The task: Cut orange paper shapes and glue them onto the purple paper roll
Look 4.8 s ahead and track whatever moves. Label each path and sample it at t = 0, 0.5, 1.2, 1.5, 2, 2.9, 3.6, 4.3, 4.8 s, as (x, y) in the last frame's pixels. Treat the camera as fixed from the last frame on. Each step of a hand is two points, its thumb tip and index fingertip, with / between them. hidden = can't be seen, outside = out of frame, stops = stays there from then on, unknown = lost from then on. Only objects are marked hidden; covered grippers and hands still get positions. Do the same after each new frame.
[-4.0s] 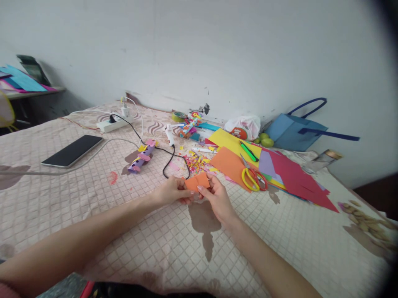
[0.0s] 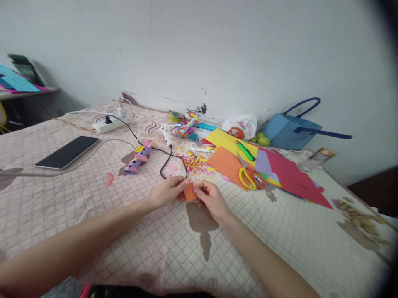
red and yellow scissors: (248, 174) (248, 174) (248, 174) (248, 174) (248, 174) (247, 173) (211, 183) (189, 200) (189, 201)
small orange paper piece: (190, 192) (191, 198) (187, 191) (187, 191) (188, 194) (187, 179) (182, 166) (175, 157) (175, 157)
left hand: (193, 183)/(189, 193) (195, 192)/(188, 199) (191, 183)/(186, 193) (191, 183)/(187, 193) (193, 187)/(189, 194) (188, 178)/(185, 183) (178, 165)/(180, 167) (171, 158)/(175, 159) (171, 159)/(174, 160)
right hand: (194, 189)/(196, 194) (195, 187)/(196, 195) (189, 196)/(193, 202) (189, 196)/(194, 201) (194, 189)/(193, 199) (245, 175)/(252, 175) (214, 183)/(204, 184) (207, 189)/(180, 212) (207, 190)/(179, 213)

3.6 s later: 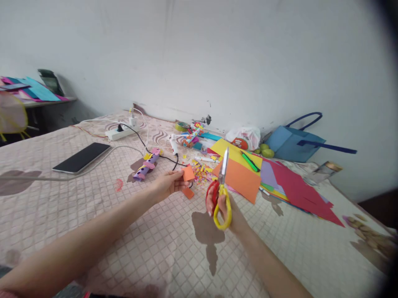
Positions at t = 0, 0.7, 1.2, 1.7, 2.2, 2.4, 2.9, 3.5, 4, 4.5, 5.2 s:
red and yellow scissors: (221, 192) (200, 208) stops
small orange paper piece: (188, 174) (182, 165) (182, 165) (183, 165) (183, 166) (183, 166) (184, 167) (184, 168) (184, 169) (185, 171) (187, 174)
left hand: (185, 173)/(187, 175) (179, 166)/(182, 167) (178, 166)/(181, 167) (180, 169)/(182, 169) (184, 170)/(183, 172) (184, 170)/(183, 172) (185, 174)/(184, 175) (185, 174)/(184, 175) (186, 175)/(184, 176) (188, 177)/(186, 179) (188, 180)/(186, 182)
right hand: (222, 192)/(210, 193) (214, 198)/(187, 221) (213, 199)/(187, 221) (214, 198)/(187, 219) (213, 198)/(188, 220) (214, 198)/(188, 220) (214, 198)/(190, 219) (213, 196)/(196, 220) stops

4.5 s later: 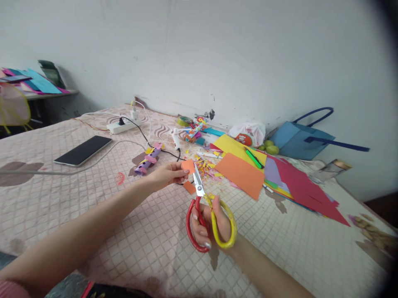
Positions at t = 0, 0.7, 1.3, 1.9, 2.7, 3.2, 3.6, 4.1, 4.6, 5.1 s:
red and yellow scissors: (204, 205) (204, 206) (208, 201) (227, 180) (217, 182) (211, 183) (216, 182) (217, 182) (217, 182) (213, 185)
small orange paper piece: (188, 166) (189, 169) (191, 174) (200, 196) (212, 184) (218, 178) stops
small orange paper piece: (189, 188) (189, 188) (189, 188) (193, 191) (199, 195) (198, 198) (199, 192) (200, 192) (200, 191) (199, 196)
left hand: (190, 173)/(188, 175) (191, 176)/(188, 177) (192, 181)/(190, 182) (200, 202)/(192, 205) (200, 197)/(189, 200) (200, 193)/(191, 199) (200, 188)/(192, 193) (201, 193)/(195, 195) (200, 192)/(193, 195) (199, 198)/(194, 200)
right hand: (219, 194)/(198, 218) (218, 195)/(198, 219) (218, 193)/(203, 212) (212, 185)/(219, 184) unknown

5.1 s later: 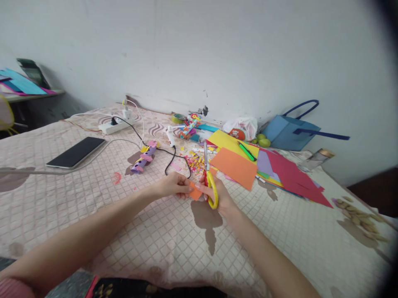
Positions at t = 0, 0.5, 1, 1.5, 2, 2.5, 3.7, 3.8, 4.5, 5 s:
red and yellow scissors: (208, 179) (204, 181) (202, 182) (202, 182) (209, 178) (213, 180) (198, 198) stops
small orange paper piece: (195, 190) (186, 184) (188, 186) (188, 193) (191, 184) (188, 171) (179, 160) stops
small orange paper piece: hidden (196, 202) (193, 199) hidden hidden hidden (185, 183) stops
left hand: (195, 192)/(190, 194) (194, 198)/(188, 200) (193, 195)/(186, 197) (195, 185)/(188, 189) (196, 188)/(192, 191) (189, 172)/(188, 176) (179, 162)/(179, 162) (179, 161)/(179, 162) (179, 161)/(179, 161) (181, 165)/(180, 167)
right hand: (196, 185)/(200, 182) (193, 190)/(197, 186) (193, 194)/(197, 188) (193, 194)/(196, 188) (197, 185)/(202, 182) (207, 177)/(202, 184) (201, 188)/(189, 208) stops

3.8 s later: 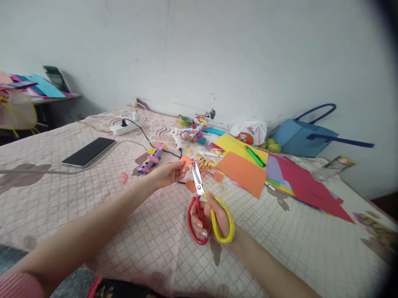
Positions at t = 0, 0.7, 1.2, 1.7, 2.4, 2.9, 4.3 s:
small orange paper piece: (185, 163) (185, 162) (187, 165) (187, 166) (187, 166) (187, 167) (189, 173)
left hand: (185, 164)/(185, 164) (185, 164)/(185, 164) (187, 168)/(186, 170) (187, 171)/(187, 172) (188, 171)/(187, 171) (188, 171)/(187, 172) (189, 177)/(188, 178)

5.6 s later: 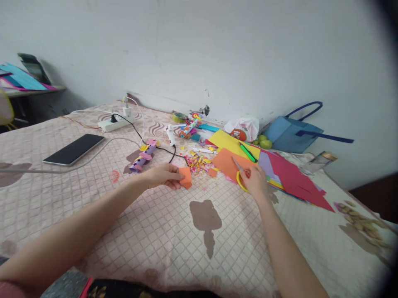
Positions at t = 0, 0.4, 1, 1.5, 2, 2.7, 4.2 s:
small orange paper piece: (185, 176) (181, 166) (189, 179) (188, 176) (197, 175) (193, 178) (192, 179)
small orange paper piece: (187, 186) (187, 182) (191, 189) (194, 191) stops
left hand: (186, 178)/(182, 181) (184, 168)/(181, 171) (193, 185)/(187, 188) (190, 176)/(185, 181) (191, 176)/(187, 175) (195, 180)/(192, 182) (196, 181)/(192, 184)
right hand: (239, 172)/(242, 172) (189, 183)/(191, 183) (193, 180)/(195, 186) (202, 183)/(200, 175) (201, 181)/(200, 178) (198, 180)/(198, 181) (198, 180)/(196, 184)

